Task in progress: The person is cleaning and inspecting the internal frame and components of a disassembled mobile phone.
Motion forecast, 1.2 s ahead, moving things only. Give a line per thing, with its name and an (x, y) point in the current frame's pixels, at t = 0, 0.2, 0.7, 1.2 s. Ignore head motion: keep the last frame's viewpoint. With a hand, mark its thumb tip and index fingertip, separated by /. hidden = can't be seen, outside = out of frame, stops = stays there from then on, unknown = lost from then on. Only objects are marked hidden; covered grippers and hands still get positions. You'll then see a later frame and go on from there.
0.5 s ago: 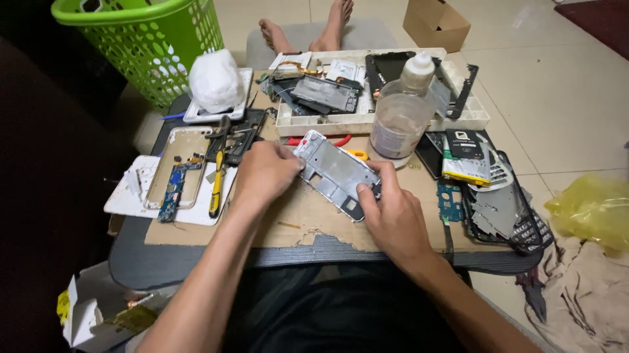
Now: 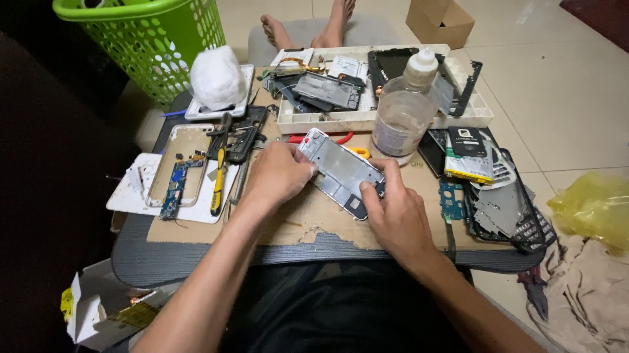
left hand: (304, 171)/(309, 174) (304, 170)/(309, 171) (298, 167)/(299, 161) (292, 167)/(296, 163)

